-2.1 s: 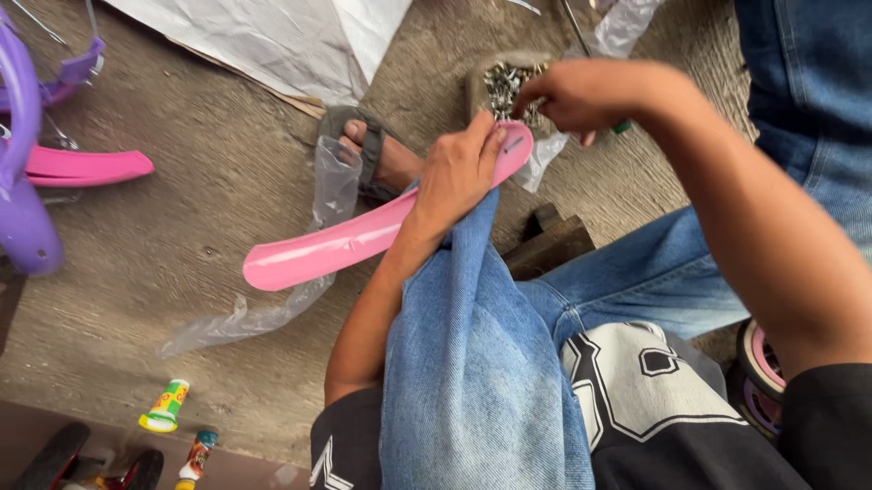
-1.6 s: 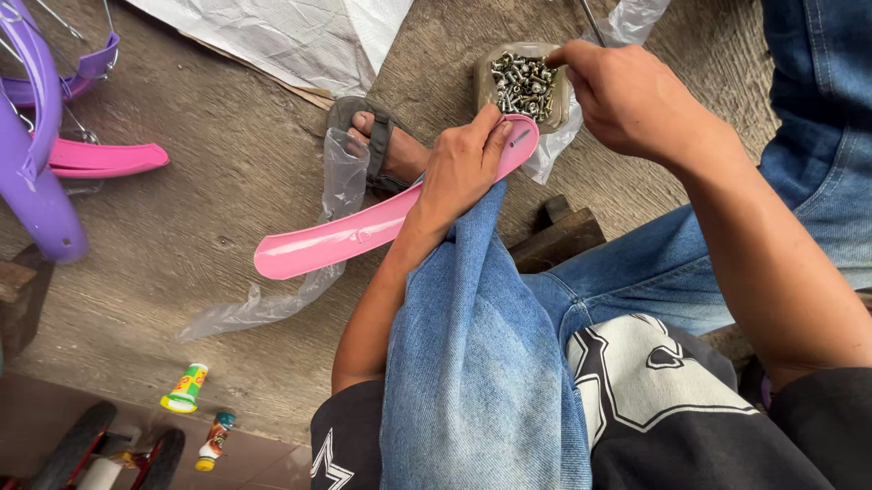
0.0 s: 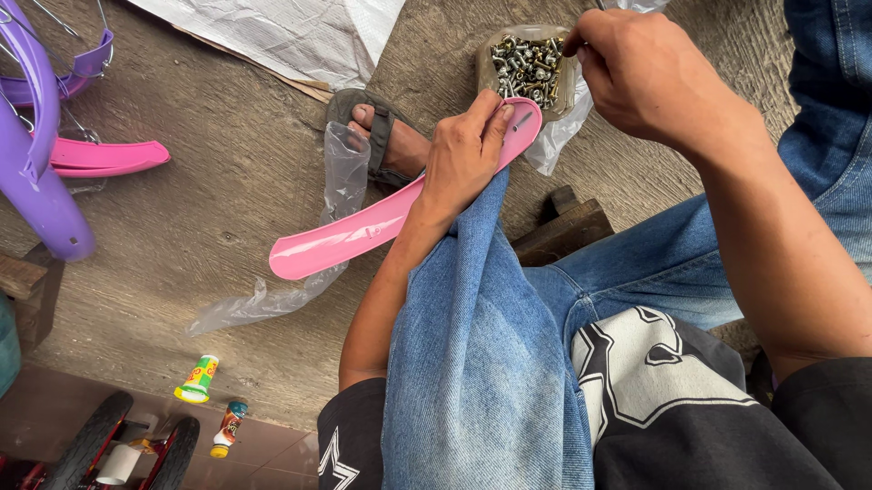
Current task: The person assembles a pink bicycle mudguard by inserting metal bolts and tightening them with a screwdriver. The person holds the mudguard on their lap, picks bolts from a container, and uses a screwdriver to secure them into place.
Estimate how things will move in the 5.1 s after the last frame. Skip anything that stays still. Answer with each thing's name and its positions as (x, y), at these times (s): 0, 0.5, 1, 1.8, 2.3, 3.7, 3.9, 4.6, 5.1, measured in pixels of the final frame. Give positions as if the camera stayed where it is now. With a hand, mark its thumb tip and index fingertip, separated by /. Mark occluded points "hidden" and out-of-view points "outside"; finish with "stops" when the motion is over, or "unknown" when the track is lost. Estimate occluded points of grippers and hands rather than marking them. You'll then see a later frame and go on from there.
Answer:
light pink bicycle mudguard: (396, 212) (398, 213) (408, 199) (415, 197) (417, 198) (424, 192) stops
clear plastic container of bolts: (527, 72) (525, 72) (539, 75) (547, 75) (544, 73) (542, 65) (545, 61) stops
left hand: (509, 107)/(500, 112) (510, 106)/(500, 111) (545, 127)/(528, 124) (557, 125)/(543, 120) (555, 124)/(541, 117) (569, 110)/(554, 103) (568, 108)/(555, 99) (573, 101)/(562, 89) (575, 100)/(562, 88)
right hand: (584, 51)/(580, 54) (580, 48)/(583, 48) (589, 84)/(592, 36) (611, 100)/(587, 70) (564, 45)/(568, 43) (584, 42)/(556, 31) (564, 31)/(552, 22) (569, 17)/(561, 19) (561, 20)/(545, 16)

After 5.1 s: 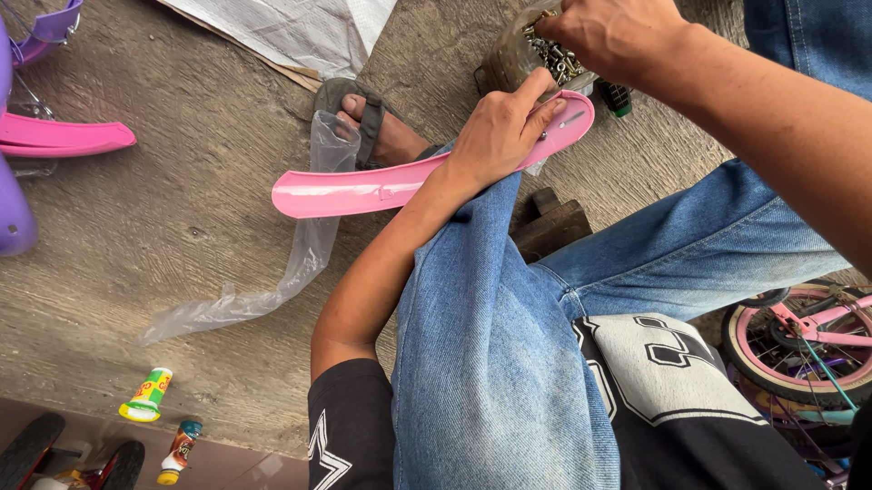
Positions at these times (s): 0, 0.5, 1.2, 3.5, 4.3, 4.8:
light pink bicycle mudguard: (416, 181) (416, 181) (362, 222) (450, 152) (459, 166) (436, 148)
clear plastic container of bolts: (542, 54) (544, 57) (499, 61) stops
U-shaped metal wire mudguard stay: hidden hidden hidden hidden (529, 167) (499, 142)
left hand: (563, 102)/(549, 90) (564, 104)/(549, 94) (475, 107)/(482, 78) (480, 177)/(454, 102) (488, 192)/(462, 131) (463, 150)/(429, 102)
right hand: (551, 26)/(535, 21) (549, 35)/(554, 32) (582, 83)/(590, 87) outside (607, 100)/(613, 83) (572, 122)/(570, 112)

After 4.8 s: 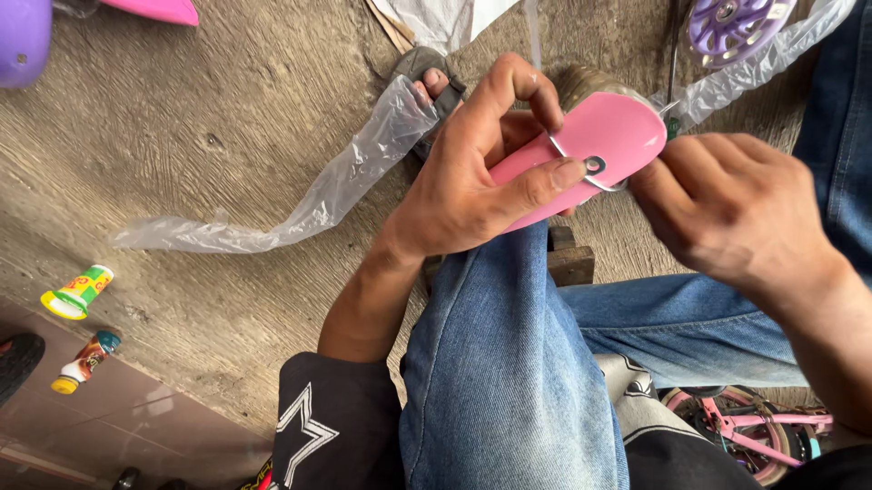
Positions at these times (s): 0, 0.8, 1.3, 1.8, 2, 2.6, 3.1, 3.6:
light pink bicycle mudguard: (545, 161) (552, 164) (539, 152) (548, 134) (554, 126) (562, 134) (560, 136) (553, 144)
U-shaped metal wire mudguard stay: (586, 176) (570, 183) (569, 152) (583, 120) (586, 116) (593, 125) (591, 126) (576, 134)
left hand: (576, 172)/(553, 115) (560, 166)/(551, 99) (561, 172)/(539, 91) (578, 138)/(551, 71) (580, 136)/(554, 54) (584, 151)/(559, 55) (583, 158)/(558, 63) (589, 163)/(565, 60)
right hand: (644, 182)/(649, 173) (619, 168)/(604, 165) (731, 92)/(707, 89) (740, 102)/(701, 88) (711, 110)/(706, 113) (693, 117)/(681, 106) (635, 146)/(656, 125) (611, 175)/(610, 154)

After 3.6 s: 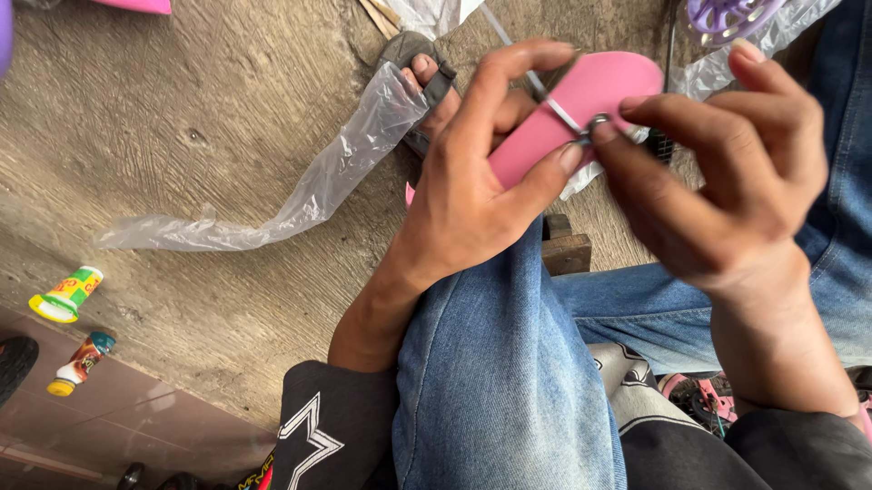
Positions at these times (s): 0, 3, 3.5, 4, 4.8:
light pink bicycle mudguard: (545, 133) (499, 167) (498, 166) (498, 183) (479, 186)
U-shaped metal wire mudguard stay: (570, 122) (484, 174) (485, 173) (483, 194) (491, 248)
left hand: (583, 153)/(557, 42) (534, 185)/(523, 136) (536, 185)/(522, 134) (541, 212)/(538, 145) (579, 332)/(681, 407)

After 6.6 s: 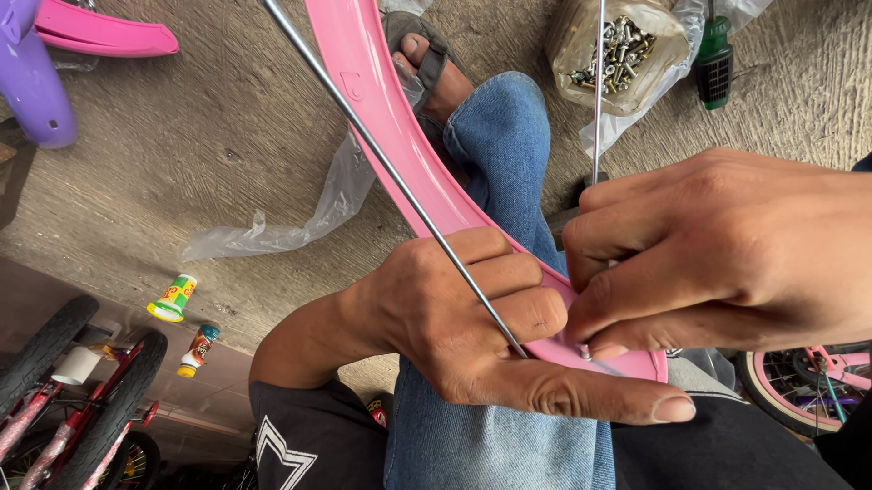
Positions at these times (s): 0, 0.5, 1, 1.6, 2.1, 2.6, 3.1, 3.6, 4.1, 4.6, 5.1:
light pink bicycle mudguard: (422, 182) (419, 187) (419, 184) (419, 185) (422, 186) (416, 191) (416, 191) (424, 193) (418, 203) stops
U-shaped metal wire mudguard stay: (452, 256) (465, 244) (458, 255) (453, 263) (457, 262) (447, 269) (421, 291) (428, 278) (441, 280) (437, 282) (451, 277)
left hand: (571, 329)/(666, 413) (577, 341)/(660, 399) (569, 345)/(662, 409) (567, 341)/(656, 406) (564, 341)/(653, 408) (562, 339)/(654, 400) (556, 334)/(653, 416) (562, 348)/(648, 426) (571, 341)/(655, 411) (577, 350)/(657, 402) (566, 334)/(657, 411)
right hand: (626, 358)/(583, 345) (615, 355)/(592, 328) (620, 367)/(581, 341) (624, 366)/(583, 354) (614, 373)/(607, 343) (639, 361)/(601, 342) (630, 358)/(601, 329) (623, 383)/(595, 342) (617, 368)/(583, 350) (615, 357)/(600, 326) (623, 358)/(573, 341)

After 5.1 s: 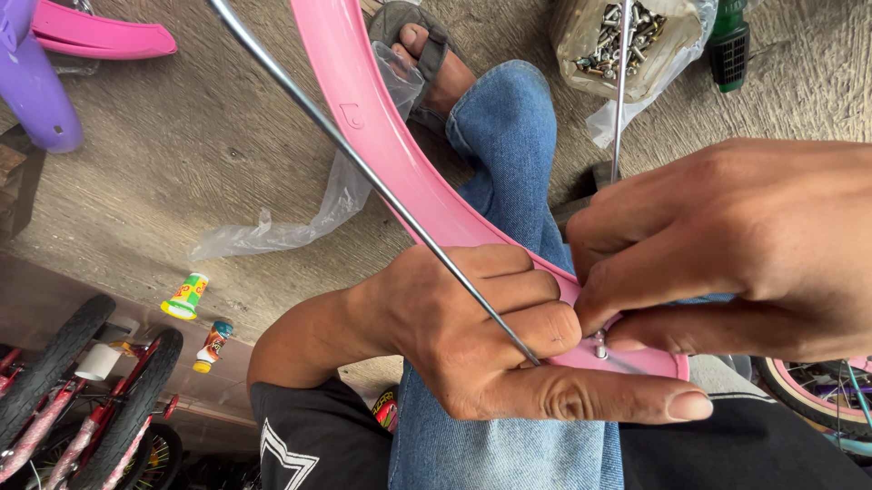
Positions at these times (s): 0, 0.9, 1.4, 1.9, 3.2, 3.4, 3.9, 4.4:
small silver nut: (598, 338) (599, 349) (599, 343) (606, 355) (600, 356) (600, 358) (595, 347) (595, 360)
left hand: (576, 331)/(673, 413) (571, 336)/(669, 411) (572, 345)/(669, 410) (581, 337)/(673, 409) (576, 338)/(669, 408) (580, 345)/(670, 406) (572, 341)/(671, 417) (574, 350)/(666, 417)
right hand: (636, 356)/(584, 339) (639, 362)/(598, 341) (630, 365)/(611, 343) (650, 373)/(616, 347) (652, 367)/(573, 336) (657, 371)/(578, 338) (633, 371)/(594, 336) (632, 369)/(606, 351)

